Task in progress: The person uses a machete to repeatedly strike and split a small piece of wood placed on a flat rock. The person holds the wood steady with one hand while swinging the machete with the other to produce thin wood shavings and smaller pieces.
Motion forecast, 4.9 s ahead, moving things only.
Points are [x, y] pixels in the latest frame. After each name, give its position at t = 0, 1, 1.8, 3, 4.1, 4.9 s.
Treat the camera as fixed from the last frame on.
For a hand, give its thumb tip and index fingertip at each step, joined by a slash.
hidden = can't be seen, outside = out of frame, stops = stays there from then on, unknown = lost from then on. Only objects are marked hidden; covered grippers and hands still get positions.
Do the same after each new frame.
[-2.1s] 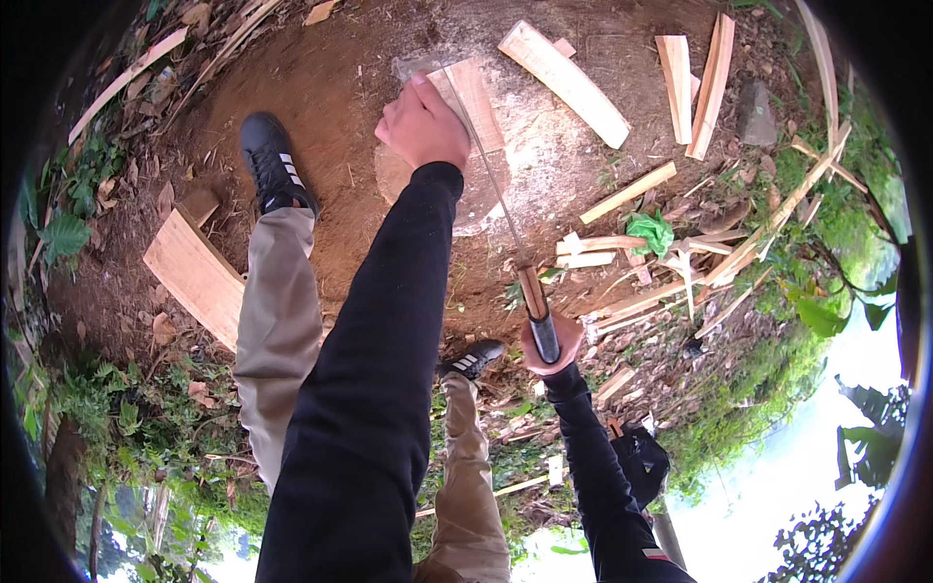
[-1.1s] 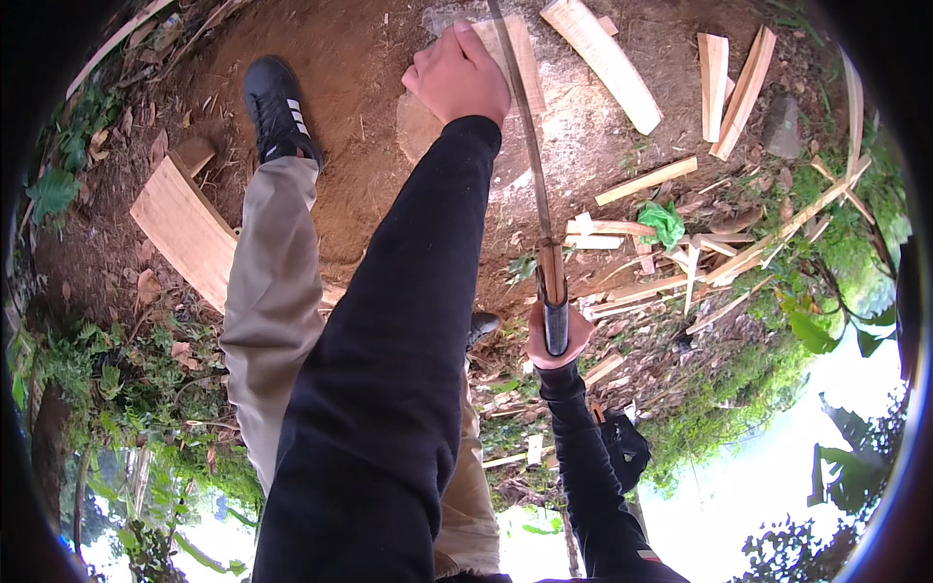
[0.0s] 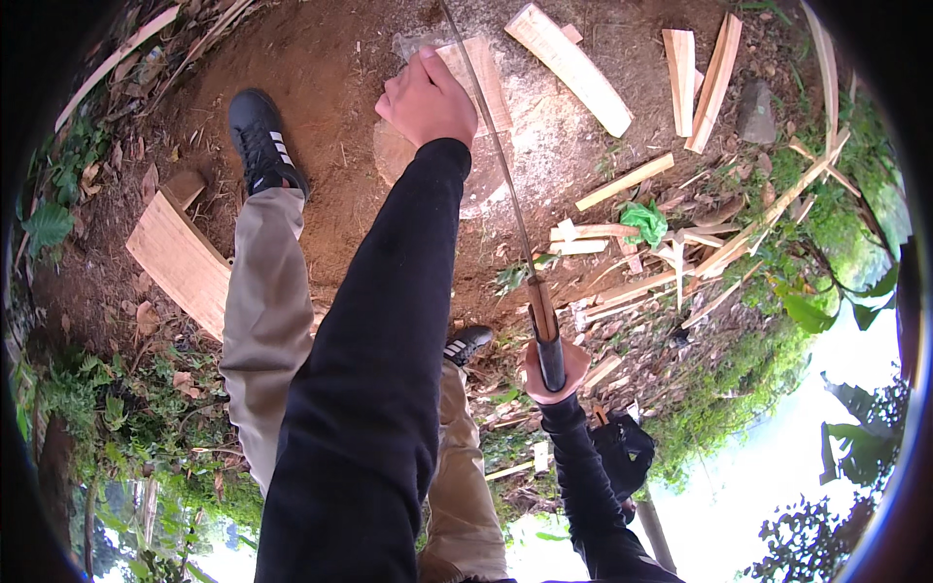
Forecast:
hand saw with wooden, black-wrapped handle: [523, 238] [514, 175] [511, 186] [514, 181] [507, 194] [512, 191]
right hand: [534, 348]/[538, 350] [530, 297]/[532, 295] [522, 298]/[525, 290] [530, 302]/[530, 297] [523, 308]/[526, 302] [529, 303]/[531, 306]

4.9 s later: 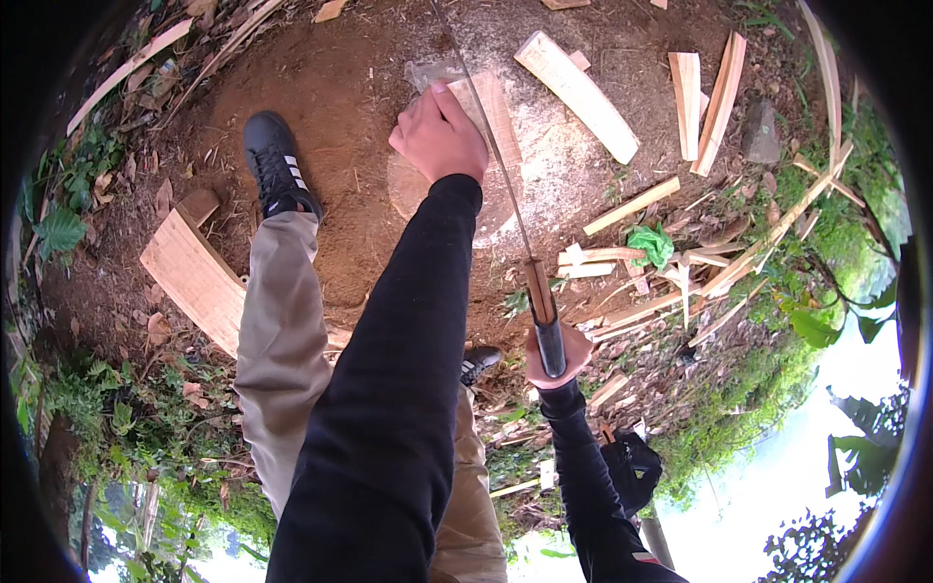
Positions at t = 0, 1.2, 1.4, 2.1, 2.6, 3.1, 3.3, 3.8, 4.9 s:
hand saw with wooden, black-wrapped handle: [520, 223] [531, 241] [526, 239] [520, 231] [527, 226] [535, 222] [534, 228] [533, 245] [536, 259]
right hand: [536, 332]/[538, 335] [549, 363]/[557, 372] [550, 368]/[557, 381] [547, 383]/[549, 389] [548, 392]/[554, 395] [565, 408]/[571, 408] [559, 411]/[567, 407] [566, 411]/[575, 424] [554, 407]/[563, 420]

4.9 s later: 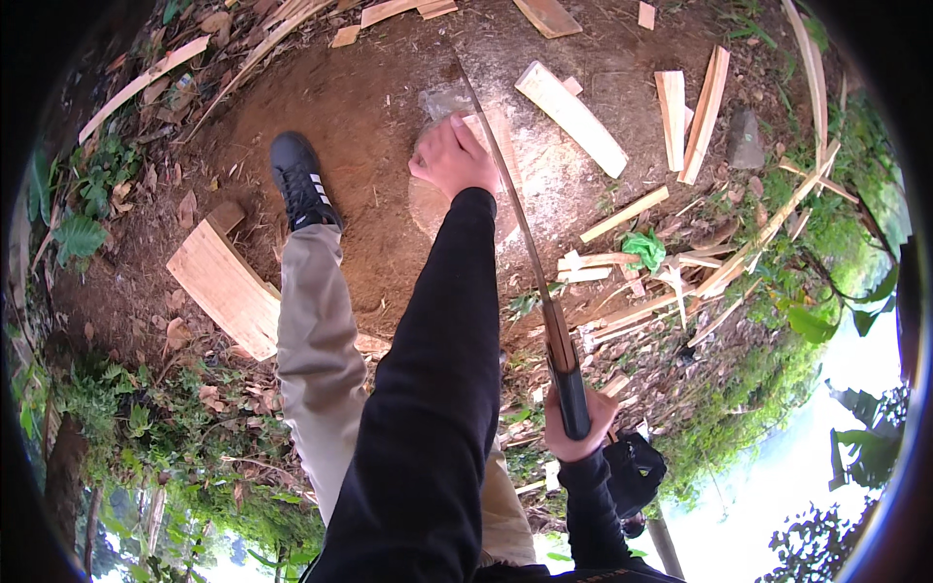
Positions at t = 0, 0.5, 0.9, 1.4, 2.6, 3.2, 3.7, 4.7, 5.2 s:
hand saw with wooden, black-wrapped handle: [536, 265] [534, 272] [544, 284] [533, 254] [522, 256] [516, 239] [527, 251] [520, 233] [530, 263]
right hand: [554, 387]/[562, 399] [551, 385]/[556, 391] [556, 392]/[561, 399] [545, 379]/[549, 381] [533, 343]/[537, 344] [526, 329]/[533, 336] [534, 341]/[537, 347] [529, 337]/[532, 336] [540, 350]/[543, 354]

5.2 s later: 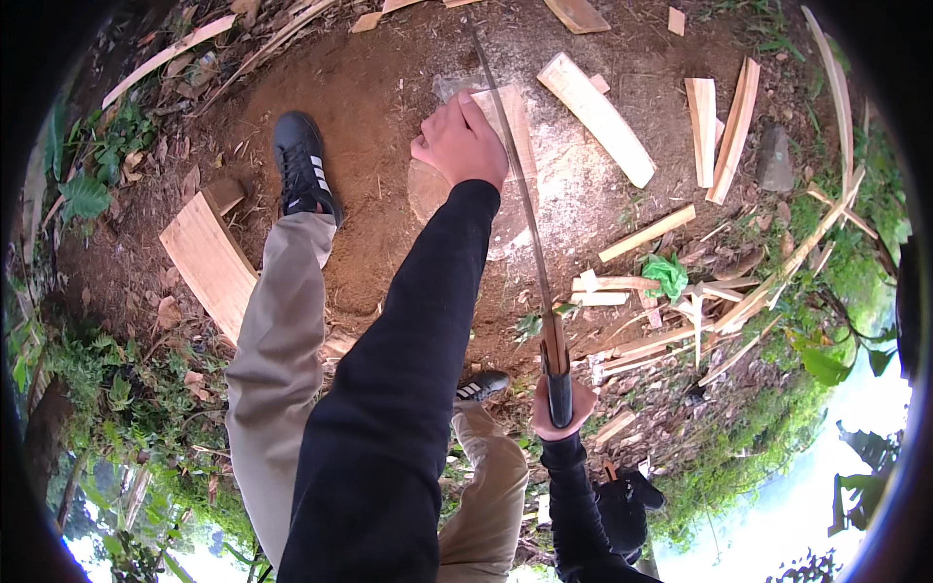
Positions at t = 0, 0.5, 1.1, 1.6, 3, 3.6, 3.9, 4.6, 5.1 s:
hand saw with wooden, black-wrapped handle: [541, 270] [535, 238] [543, 272] [534, 250] [536, 249] [542, 278] [536, 307] [539, 275] [547, 297]
right hand: [544, 372]/[547, 377] [536, 363]/[543, 375] [544, 375]/[551, 391] [537, 367]/[542, 369] [538, 365]/[545, 372] [542, 375]/[549, 388] [537, 396]/[545, 409] [544, 380]/[549, 388] [549, 393]/[554, 401]

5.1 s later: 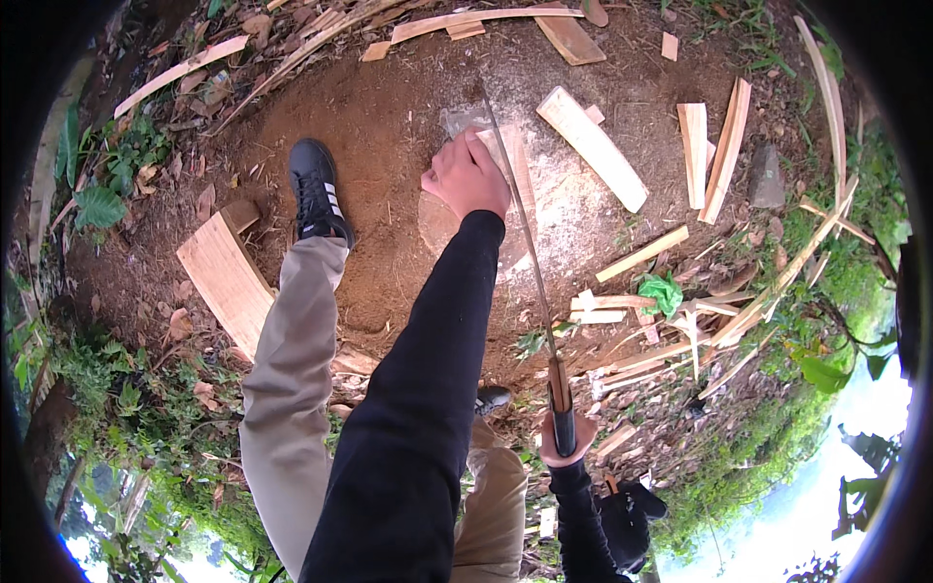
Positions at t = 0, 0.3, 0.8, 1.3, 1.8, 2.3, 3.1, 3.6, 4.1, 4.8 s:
hand saw with wooden, black-wrapped handle: [545, 316] [543, 303] [543, 303] [533, 274] [536, 289] [539, 319] [578, 312] [606, 324] [578, 332] [538, 290]
left hand: [470, 137]/[475, 131] [467, 142]/[468, 136] [466, 140]/[471, 142] [468, 134]/[468, 139] [462, 137]/[466, 146] [460, 139]/[467, 149] [464, 139]/[467, 139] stops
right hand: [547, 404]/[552, 412] [552, 397]/[556, 406] [549, 403]/[554, 413] [535, 373]/[542, 379] [541, 381]/[547, 389] [542, 416]/[546, 420] [574, 423]/[576, 424] [573, 423]/[569, 433] [551, 451]/[555, 452] [539, 394]/[537, 396]

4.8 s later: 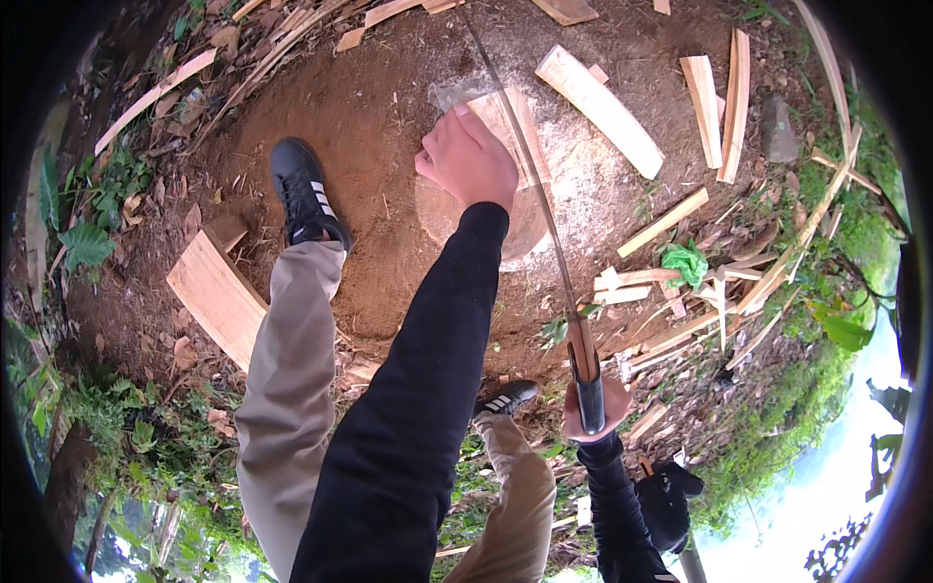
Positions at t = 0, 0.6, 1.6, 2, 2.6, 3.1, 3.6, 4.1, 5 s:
hand saw with wooden, black-wrapped handle: [563, 274] [552, 239] [560, 279] [559, 282] [553, 258] [539, 208] [579, 262] [584, 205] [486, 199]
small pale wooden block: [506, 141] [503, 138] [499, 141] [496, 145] [500, 147] [495, 150] [489, 154] [507, 151] [479, 151]
left hand: [464, 110]/[470, 113] [464, 109]/[464, 105] [465, 109]/[463, 106] [456, 110]/[460, 115] [459, 116]/[466, 125] [457, 119]/[464, 116] [471, 120]/[483, 116] [482, 108]/[478, 109] [442, 109]/[448, 117]
right hand: [576, 393]/[574, 396] [572, 355]/[572, 359] [571, 387]/[575, 390] [572, 391]/[583, 405] [566, 359]/[574, 369] [574, 352]/[585, 364] [612, 435]/[623, 451] [617, 373]/[621, 383] [506, 394]/[517, 396]

